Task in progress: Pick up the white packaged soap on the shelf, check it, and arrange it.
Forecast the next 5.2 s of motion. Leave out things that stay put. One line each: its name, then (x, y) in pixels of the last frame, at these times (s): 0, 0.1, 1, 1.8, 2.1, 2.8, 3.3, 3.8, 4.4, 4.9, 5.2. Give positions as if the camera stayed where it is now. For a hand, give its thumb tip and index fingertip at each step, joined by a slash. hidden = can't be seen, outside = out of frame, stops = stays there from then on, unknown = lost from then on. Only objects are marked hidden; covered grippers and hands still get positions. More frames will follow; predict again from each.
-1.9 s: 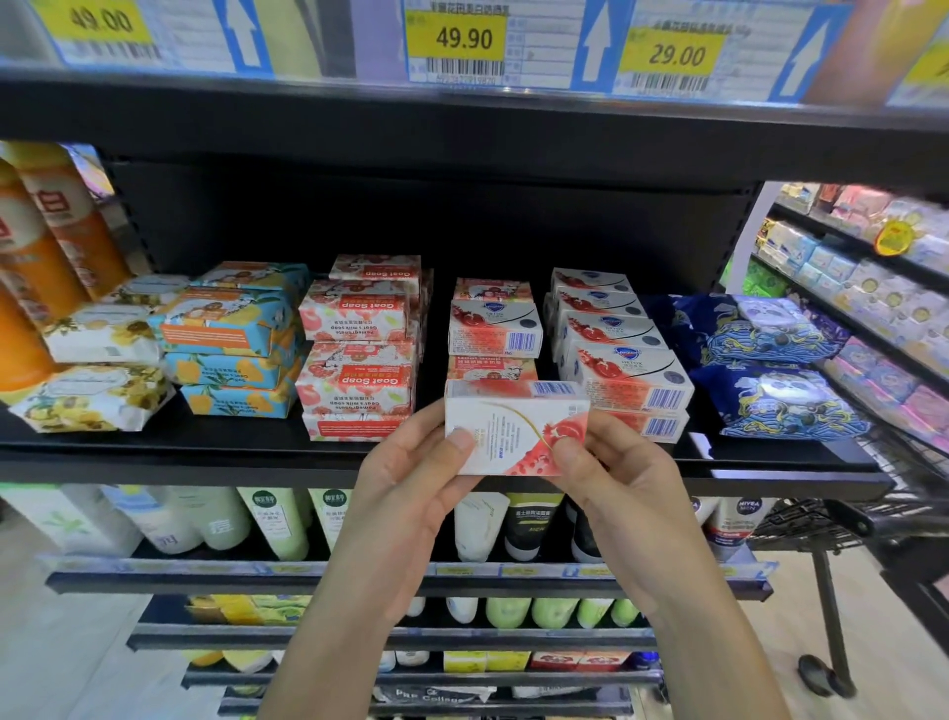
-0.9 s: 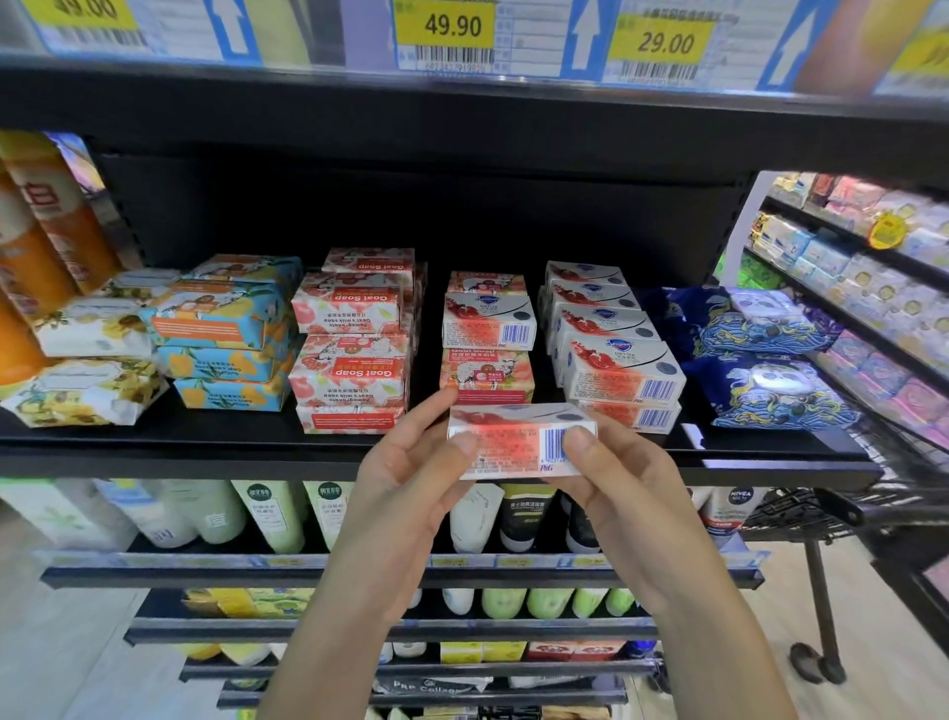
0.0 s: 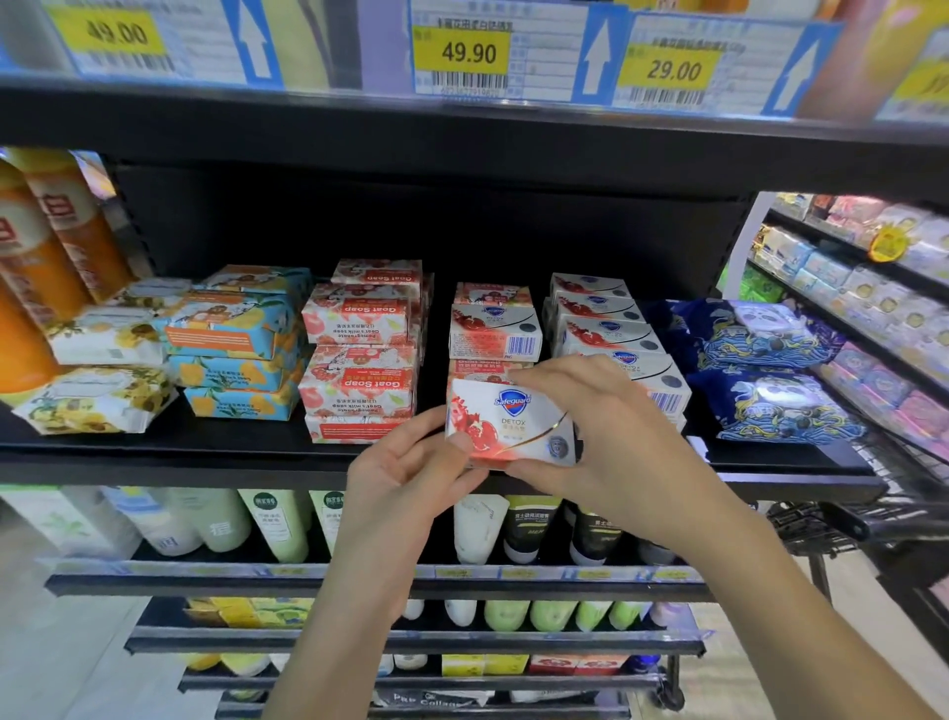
white pomegranate soap box: (512, 423) (506, 417) (490, 359) stops
white pomegranate soap box: (641, 377) (641, 377) (641, 377) (628, 376) (600, 397) (499, 440) (495, 443) (488, 446) (490, 453) (496, 458) (500, 455)
left hand: (469, 440)/(458, 409) (462, 433)/(454, 404) (494, 484)/(489, 447) (492, 485)/(489, 444) (493, 459)/(488, 419) (465, 461)/(465, 421) (451, 425)/(466, 434) (451, 449)/(452, 415) (449, 449)/(474, 435) (461, 467)/(462, 421) (452, 447)/(472, 435)
right hand: (503, 469)/(508, 374) (501, 461)/(500, 375) (493, 375)/(487, 326) (622, 412)/(655, 342) (592, 452)/(635, 368) (553, 458)/(546, 423) (549, 482)/(555, 420) (553, 446)/(541, 425) (544, 504)/(550, 409) (556, 463)/(546, 429) (559, 477)/(556, 422)

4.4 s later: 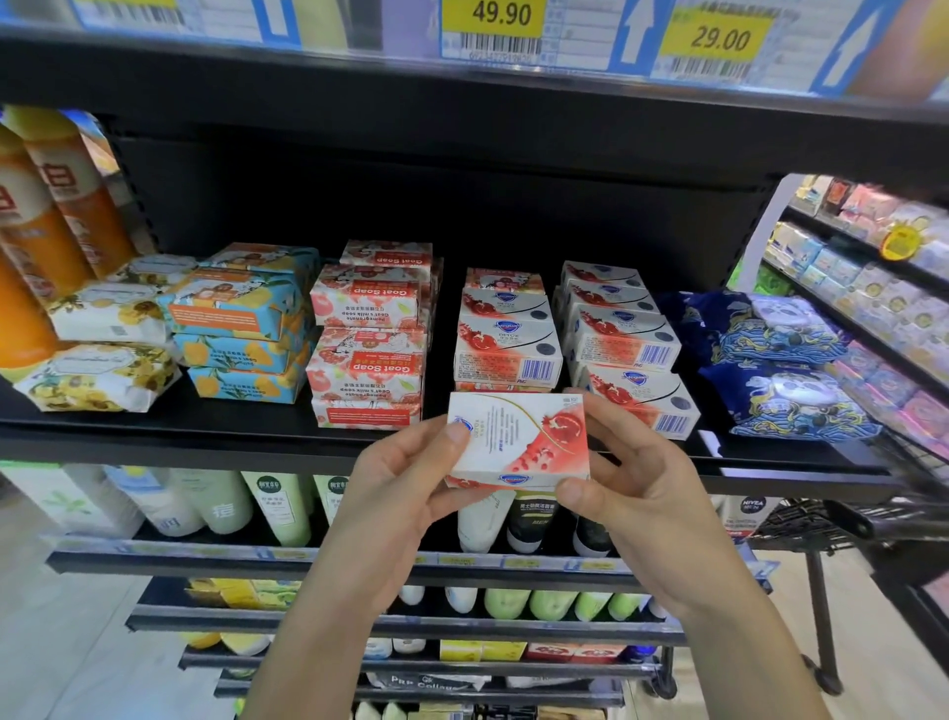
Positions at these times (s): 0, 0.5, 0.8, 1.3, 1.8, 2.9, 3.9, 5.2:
white pomegranate soap box: (517, 441) (523, 445) (526, 441) (524, 440) (528, 449) (544, 418) (512, 263) (511, 264)
white pomegranate soap box: (624, 337) (624, 337) (624, 337) (624, 337) (624, 337) (624, 337) (624, 337) (634, 353)
left hand: (460, 437)/(484, 423) (472, 455)/(473, 409) (464, 434)/(482, 423) (470, 445)/(486, 430) (492, 452)/(473, 408) (493, 445)/(483, 399) (508, 479)/(506, 443) (507, 462)/(518, 430)
right hand: (557, 495)/(564, 398) (571, 453)/(559, 419) (572, 468)/(570, 412) (568, 460)/(562, 412) (559, 463)/(552, 427) (552, 468)/(555, 369) (520, 268)/(529, 228) (621, 396)/(679, 321)

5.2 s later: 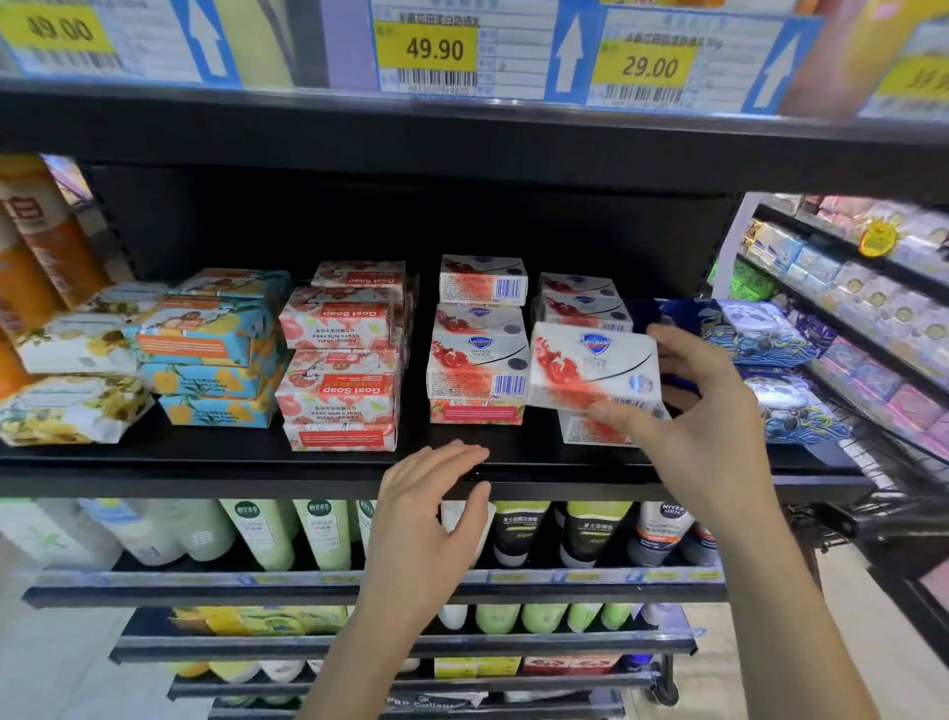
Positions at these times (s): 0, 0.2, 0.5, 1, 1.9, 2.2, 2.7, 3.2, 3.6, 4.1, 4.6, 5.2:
white pomegranate soap box: (596, 368) (553, 406) (517, 430) (509, 448) (498, 442) (502, 444) (497, 451) (497, 454) (500, 452) (493, 450) (502, 455) (505, 449)
left hand: (482, 479)/(492, 447) (476, 441)/(470, 412) (466, 450)/(464, 419) (464, 468)/(457, 424) (442, 444)/(454, 433) (449, 449)/(452, 425) (428, 446)/(462, 441) (445, 469)/(444, 420) (446, 454)/(443, 412) (429, 449)/(458, 442) (447, 464)/(446, 421) (446, 459)/(455, 433)
right hand: (590, 409)/(642, 333) (554, 459)/(599, 360) (519, 480)/(560, 381) (551, 453)/(545, 421) (533, 467)/(542, 415) (547, 456)/(534, 427) (536, 493)/(543, 410) (547, 452)/(534, 425) (530, 461)/(535, 419) (524, 489)/(534, 421) (543, 454)/(532, 436) (541, 504)/(555, 419)

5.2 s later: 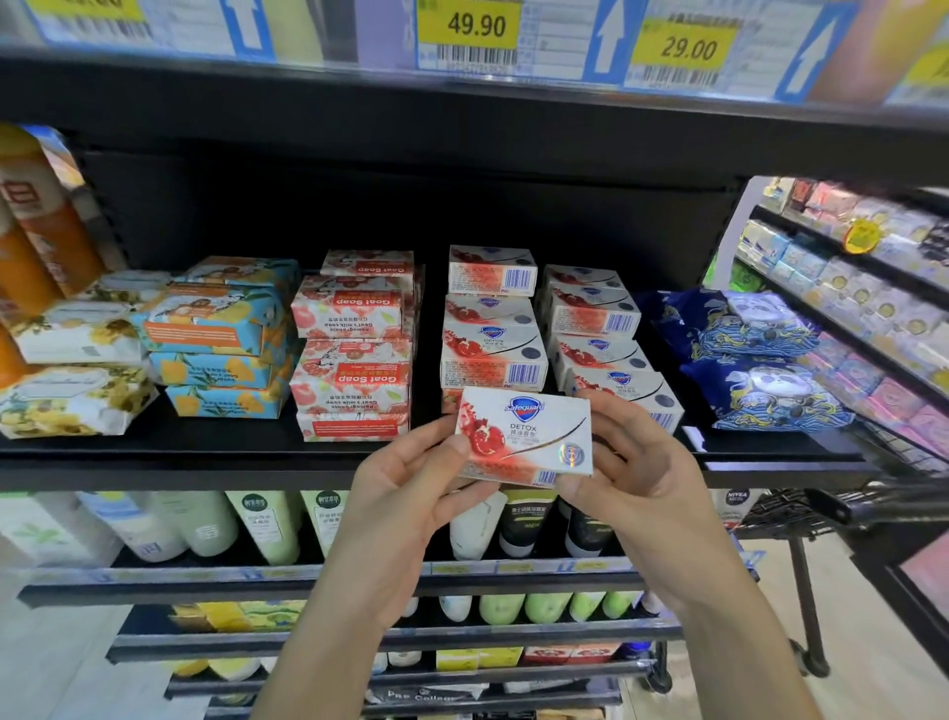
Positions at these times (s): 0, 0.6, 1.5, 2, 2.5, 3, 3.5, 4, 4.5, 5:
white pomegranate soap box: (523, 436) (525, 423) (493, 288) (496, 293) stops
white pomegranate soap box: (629, 395) (629, 395) (629, 395) (629, 395) (639, 390) (659, 406) (688, 444) (696, 461) (704, 460) (674, 469)
left hand: (467, 447)/(471, 422) (475, 443)/(466, 404) (501, 487)/(498, 444) (502, 484)/(500, 443) (497, 477)/(496, 436) (499, 475)/(500, 434) (568, 449)/(556, 432) (565, 461)/(556, 431) (551, 442)/(557, 438) (540, 458)/(518, 433)
right hand: (562, 491)/(573, 407) (518, 473)/(519, 381) (489, 314)/(483, 264) (530, 318)/(527, 274) (593, 416)/(634, 363) (606, 435)/(649, 369) (606, 480)/(643, 378) (642, 449)/(623, 411) (643, 476)/(637, 409) (671, 456)/(592, 428)

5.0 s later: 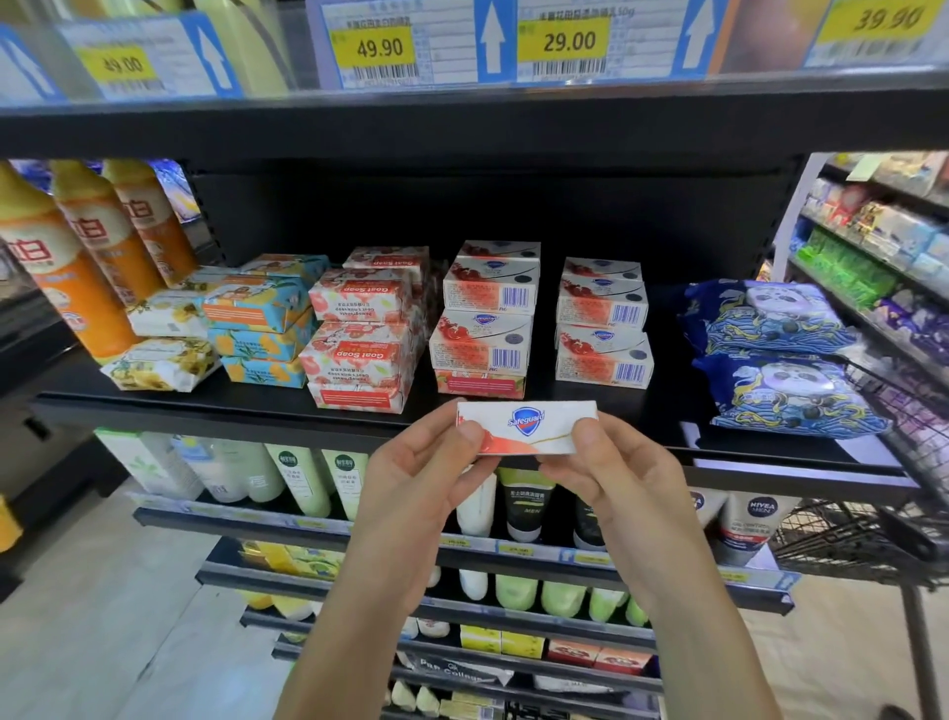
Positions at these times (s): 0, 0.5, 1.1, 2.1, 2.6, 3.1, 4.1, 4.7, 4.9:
white pomegranate soap box: (526, 428) (524, 433) (523, 437) (528, 445) (530, 461) (525, 463) (508, 406) (481, 304) (480, 308)
left hand: (476, 427)/(479, 408) (465, 413)/(493, 408) (473, 447)/(473, 403) (472, 436)/(501, 437) (486, 459)/(481, 416) (465, 436)/(503, 449) (459, 413)/(461, 381) (490, 460)/(485, 413) (490, 458)/(485, 410)
right hand: (579, 429)/(555, 410) (567, 468)/(573, 396) (582, 435)/(563, 414) (577, 459)/(573, 407) (582, 453)/(551, 436) (570, 487)/(563, 417) (509, 448)/(535, 356) (476, 328)/(515, 267) (479, 328)/(527, 266)

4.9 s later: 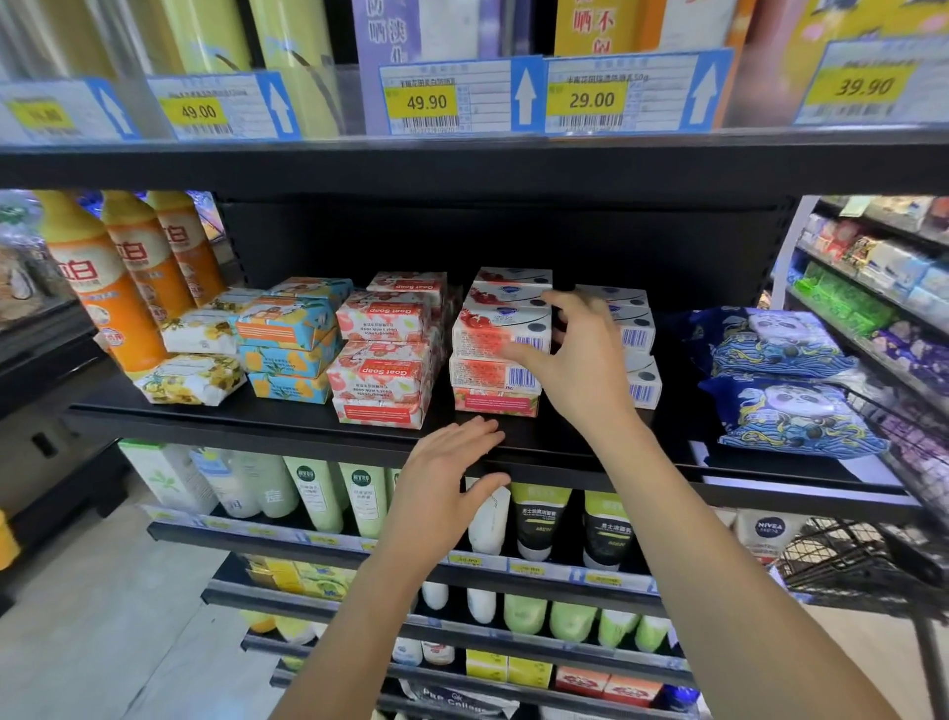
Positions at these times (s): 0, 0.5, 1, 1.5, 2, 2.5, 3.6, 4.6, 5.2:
white pomegranate soap box: (642, 383) (610, 374) (610, 379) (601, 407) (536, 441) (540, 452) (549, 458) stops
left hand: (507, 473)/(502, 427) (506, 472)/(502, 427) (504, 474)/(502, 429) (520, 432)/(508, 400) (500, 437)/(510, 424) (504, 441)/(513, 427) (512, 456)/(503, 416) (503, 452)/(509, 437) (496, 442)/(506, 430)
right hand: (498, 347)/(543, 291) (588, 379)/(638, 354) (598, 401)/(642, 370) (600, 447)/(653, 374) (560, 460)/(576, 407) (572, 456)/(572, 422) (586, 453)/(561, 439) (583, 454)/(581, 425) (585, 460)/(573, 434)

